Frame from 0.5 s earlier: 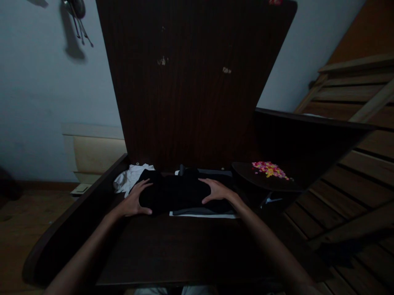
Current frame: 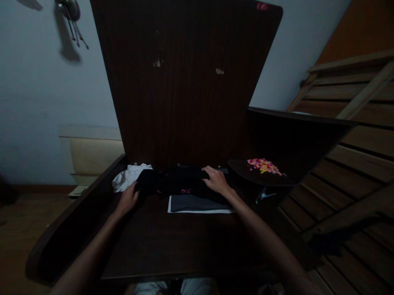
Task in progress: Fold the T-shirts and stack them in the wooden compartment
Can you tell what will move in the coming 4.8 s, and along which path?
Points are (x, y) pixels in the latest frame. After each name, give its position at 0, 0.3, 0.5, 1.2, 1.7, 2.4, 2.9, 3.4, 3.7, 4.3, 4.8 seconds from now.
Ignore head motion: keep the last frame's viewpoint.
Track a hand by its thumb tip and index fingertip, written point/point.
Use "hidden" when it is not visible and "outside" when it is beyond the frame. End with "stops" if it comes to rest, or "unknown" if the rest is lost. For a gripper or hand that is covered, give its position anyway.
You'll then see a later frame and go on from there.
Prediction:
black T-shirt with pink lettering: (174, 183) (174, 175) (171, 165) (182, 191) (183, 189) (176, 212) stops
left hand: (140, 189)/(141, 184) (134, 162)/(136, 166) (115, 145)/(126, 144) (161, 197)/(161, 178) (157, 187)/(160, 182) (144, 179)/(138, 177) (135, 176)/(135, 174) (145, 168)/(141, 172) (145, 161)/(143, 165) (151, 169)/(149, 169) (151, 169)/(150, 166)
right hand: (203, 178)/(200, 172) (209, 165)/(208, 161) (222, 153)/(222, 154) (207, 191)/(207, 175) (210, 182)/(207, 173) (212, 185)/(211, 180) (224, 174)/(232, 173) (218, 174)/(226, 176) (216, 167)/(223, 168) (209, 170)/(211, 169) (210, 170)/(210, 167)

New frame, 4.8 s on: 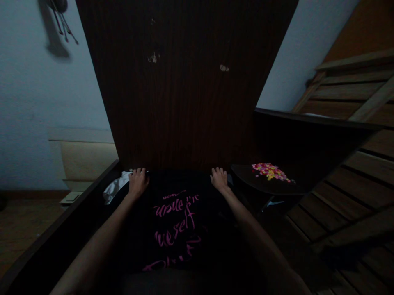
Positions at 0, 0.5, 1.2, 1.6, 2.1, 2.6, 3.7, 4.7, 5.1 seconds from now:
left hand: (148, 176)/(146, 172) (136, 218)/(128, 229) (116, 213)/(113, 213) (120, 223)/(117, 217) (120, 217)/(115, 216) (109, 219)/(112, 219) (112, 190)/(95, 186) (145, 190)/(143, 190) (133, 177)/(132, 174)
right hand: (212, 176)/(212, 173) (216, 218)/(223, 225) (230, 236)/(231, 245) (223, 236)/(222, 238) (197, 230)/(199, 227) (248, 251)/(248, 250) (255, 174)/(253, 176) (224, 198)/(217, 192) (230, 206)/(224, 201)

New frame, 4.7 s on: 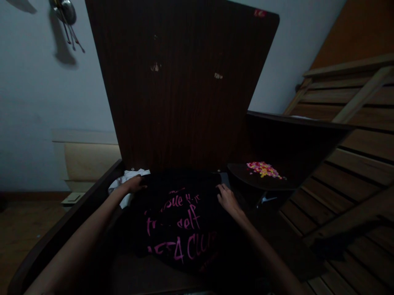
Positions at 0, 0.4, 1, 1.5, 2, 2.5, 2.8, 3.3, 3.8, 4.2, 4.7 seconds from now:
black T-shirt with pink lettering: (176, 221) (176, 221) (177, 222) (176, 223) (176, 225) (178, 216) (177, 227) (177, 237) (175, 236) stops
left hand: (146, 188)/(144, 188) (135, 175)/(134, 173) (133, 206)/(124, 209) (119, 203)/(117, 208) (126, 239)/(128, 219) (118, 193)/(125, 195) (128, 210)/(128, 199) (119, 231)/(120, 218) (117, 226)/(126, 208) (133, 215)/(134, 206) (148, 206)/(146, 211)
right hand: (220, 195)/(215, 189) (226, 202)/(221, 198) (227, 207)/(231, 212) (234, 212)/(237, 207) (234, 236)/(228, 229) (236, 196)/(232, 194) (230, 206)/(227, 206) (236, 211)/(239, 217) (233, 213)/(234, 207) (227, 208)/(223, 202) (221, 196)/(216, 194)

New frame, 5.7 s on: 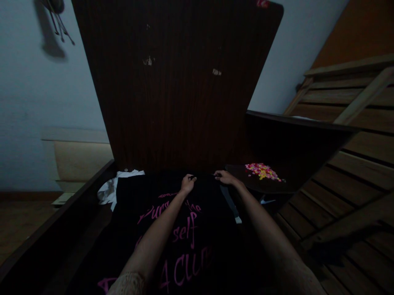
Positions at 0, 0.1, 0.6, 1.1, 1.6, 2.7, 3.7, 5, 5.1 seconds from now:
black T-shirt with pink lettering: (171, 236) (171, 236) (170, 237) (171, 238) (171, 238) (172, 238) (167, 240) (166, 243) (167, 243)
left hand: (195, 178)/(195, 177) (193, 177)/(193, 177) (195, 185)/(189, 180) (202, 193)/(201, 185) (199, 198)/(196, 184) unknown
right hand: (216, 179)/(213, 178) (215, 179)/(213, 178) (211, 180)/(212, 175) (209, 180)/(216, 180) (209, 180)/(214, 178) (219, 202)/(216, 201) (209, 177)/(211, 177) (210, 184)/(211, 178) (210, 184)/(211, 179)

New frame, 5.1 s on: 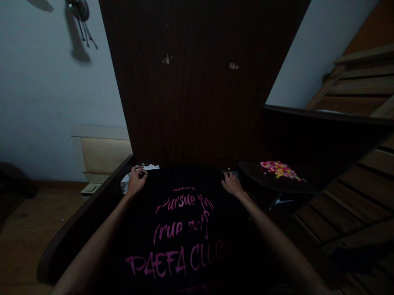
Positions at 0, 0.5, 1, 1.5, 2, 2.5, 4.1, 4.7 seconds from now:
left hand: (146, 175)/(147, 174) (161, 178)/(159, 180) (159, 177)/(159, 177) (164, 181)/(161, 181) (164, 188)/(161, 188) (160, 181)/(159, 179) unknown
right hand: (222, 181)/(223, 175) (216, 183)/(215, 178) (209, 187)/(208, 180) (208, 187)/(208, 180) (208, 187)/(209, 180) (207, 187)/(209, 179) (219, 210)/(209, 204) (215, 200)/(209, 199)

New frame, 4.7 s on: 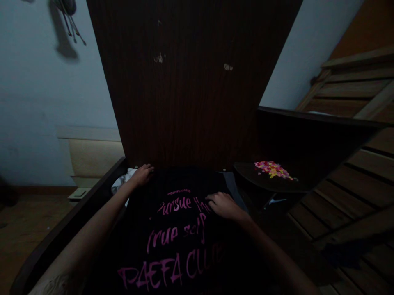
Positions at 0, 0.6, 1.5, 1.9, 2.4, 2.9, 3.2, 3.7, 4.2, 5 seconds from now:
left hand: (152, 174)/(155, 172) (165, 177)/(172, 177) (160, 172)/(159, 171) (157, 170)/(156, 171) (154, 167)/(152, 168) (153, 165)/(150, 169) (154, 165)/(149, 169) (136, 171)/(132, 170) (137, 176)/(135, 178) (146, 173)/(142, 177)
right hand: (211, 202)/(205, 201) (200, 173)/(195, 169) (201, 171)/(199, 170) (199, 172)/(200, 171) (199, 170)/(200, 170) (202, 168)/(204, 168) (204, 168)/(207, 169) (224, 173)/(225, 175) (220, 176)/(223, 179) (215, 169)/(219, 171)

